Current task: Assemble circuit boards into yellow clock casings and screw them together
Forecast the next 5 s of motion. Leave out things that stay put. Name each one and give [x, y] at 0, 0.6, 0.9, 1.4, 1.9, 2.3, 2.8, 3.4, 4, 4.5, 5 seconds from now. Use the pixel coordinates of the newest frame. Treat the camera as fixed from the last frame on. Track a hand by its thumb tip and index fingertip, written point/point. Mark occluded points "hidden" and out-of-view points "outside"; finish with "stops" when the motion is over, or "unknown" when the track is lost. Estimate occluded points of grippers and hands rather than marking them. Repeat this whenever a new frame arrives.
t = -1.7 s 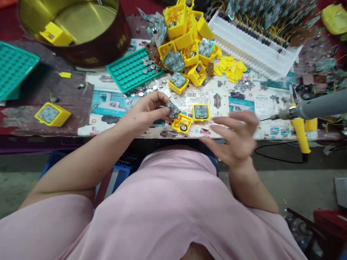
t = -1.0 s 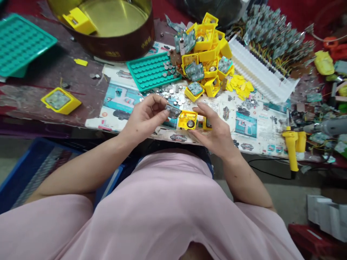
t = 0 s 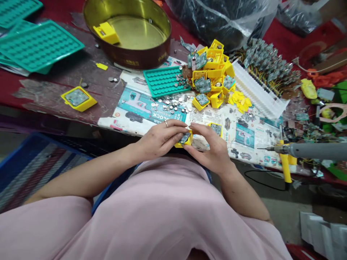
yellow clock casing: [184, 139] [153, 106] [150, 104] [152, 105] [160, 110] [163, 111] [160, 109] [161, 108] [161, 109] [154, 108] [155, 105]
silver button cell battery: hidden hidden hidden [172, 95] [172, 106] [170, 110] [167, 109] [168, 109] [177, 111] hidden hidden
left hand: [181, 136]/[190, 132] [155, 101]/[159, 98] [152, 100]/[155, 95] [155, 101]/[156, 95] [162, 112]/[164, 100] [168, 117]/[168, 100] [167, 116]/[167, 99] [168, 114]/[167, 97] [167, 111]/[164, 98] [160, 107]/[158, 96] [160, 106]/[160, 96]
right hand: [186, 147]/[189, 125] [179, 82]/[180, 84] [170, 81]/[176, 86] [171, 94]/[173, 95] [174, 108]/[170, 107] [172, 112]/[171, 111] [172, 112]/[167, 110] [173, 112]/[168, 110] [179, 113]/[176, 114] [199, 117]/[194, 116] [179, 83]/[181, 78]

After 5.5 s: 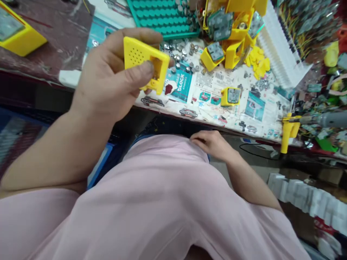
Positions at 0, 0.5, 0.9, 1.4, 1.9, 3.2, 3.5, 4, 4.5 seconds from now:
yellow clock casing: [146, 65] [161, 117] [175, 117] [195, 105] [212, 86] [206, 76] [205, 74] [201, 72] [164, 48]
silver button cell battery: hidden hidden hidden [215, 131] [212, 88] [205, 85] [198, 82] [193, 83] [159, 55]
left hand: [153, 69]/[162, 40] [170, 116]/[169, 92] [183, 119]/[175, 101] [185, 90]/[194, 90] [207, 83]/[207, 78] [201, 77]/[199, 68] [201, 76]/[196, 68] [199, 73]/[193, 67] [156, 45]/[152, 39]
right hand: [193, 141]/[189, 142] [184, 136]/[180, 134] [175, 136]/[170, 137] [220, 132]/[211, 125] [216, 90]/[210, 93] [212, 88]/[207, 87] [206, 89]/[196, 87] [201, 89]/[195, 83] [196, 5]/[194, 18]

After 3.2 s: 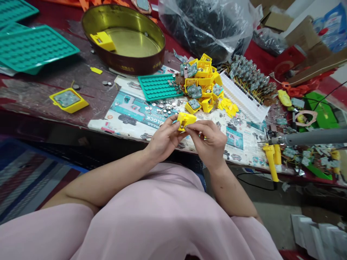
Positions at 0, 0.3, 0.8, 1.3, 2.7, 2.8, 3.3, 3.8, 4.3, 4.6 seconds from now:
yellow clock casing: [186, 121] [184, 120] [181, 119] [159, 107] [171, 113] [173, 114] [178, 116] [176, 117] [181, 120] [183, 123]
silver button cell battery: [184, 127] [180, 125] [177, 125] [156, 111] hidden hidden hidden hidden hidden hidden
silver button cell battery: hidden hidden hidden [178, 85] [169, 122] [171, 122] [175, 121] [172, 118] hidden hidden
left hand: [183, 122]/[181, 116] [182, 122]/[179, 117] [179, 121]/[176, 116] [154, 107]/[152, 103] [172, 113]/[173, 108] [174, 116]/[176, 109] [178, 117]/[179, 113] [174, 116]/[177, 114] [178, 122]/[181, 121] [178, 124]/[182, 123]
right hand: [189, 129]/[186, 128] [186, 129]/[179, 128] [183, 129]/[178, 126] [178, 86]/[178, 90] [174, 125]/[171, 124] [176, 125]/[173, 125] [179, 128]/[174, 124] [177, 131]/[172, 125] [177, 133]/[170, 129] [184, 134]/[176, 128]

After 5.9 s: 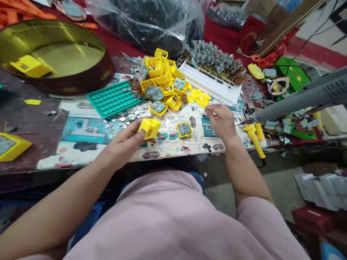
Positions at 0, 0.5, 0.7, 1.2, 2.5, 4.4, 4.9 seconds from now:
yellow clock casing: [150, 129] [150, 127] [155, 126] [160, 134] [165, 137] [161, 141] [157, 147]
small yellow battery cover: hidden hidden [194, 99] [168, 135] [161, 133] hidden hidden
silver button cell battery: hidden [145, 130] [152, 129] [156, 136] hidden hidden hidden
left hand: [148, 129]/[152, 119] [146, 120]/[155, 118] [148, 121]/[155, 118] [156, 128]/[159, 129] [160, 132]/[166, 128] [160, 152]/[160, 128] [153, 153]/[170, 132]
right hand: [206, 110]/[203, 110] [197, 100]/[194, 104] [194, 104]/[190, 97] [172, 140]/[165, 136] [156, 136]/[154, 121] unknown

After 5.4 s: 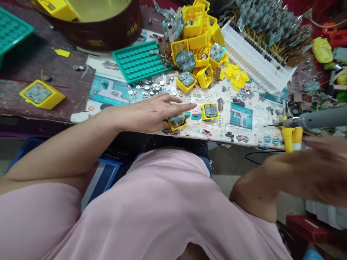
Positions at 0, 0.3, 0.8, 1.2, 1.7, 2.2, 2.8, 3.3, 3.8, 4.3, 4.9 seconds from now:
left hand: [172, 130]/[193, 107] [181, 137]/[172, 96] [172, 129]/[176, 120] [169, 129]/[174, 127] [172, 128]/[174, 109] [171, 128]/[174, 121] [172, 127]/[173, 123] [172, 126]/[173, 123] [167, 127]/[175, 121] [167, 125]/[173, 117] [169, 127]/[173, 125]

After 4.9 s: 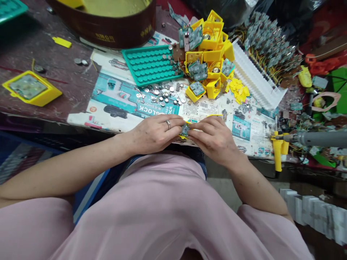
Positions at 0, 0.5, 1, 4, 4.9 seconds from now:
grey electric screwdriver: [325, 139] [325, 139] outside hidden [346, 47]
left hand: [178, 134]/[181, 132] [177, 135]/[180, 130] [180, 130]/[180, 130] [178, 132]/[185, 129] [194, 110]/[187, 111]
right hand: [189, 137]/[187, 135] [187, 135]/[186, 130] [313, 153]/[334, 126] [310, 71]/[317, 34] [272, 58]/[278, 43]

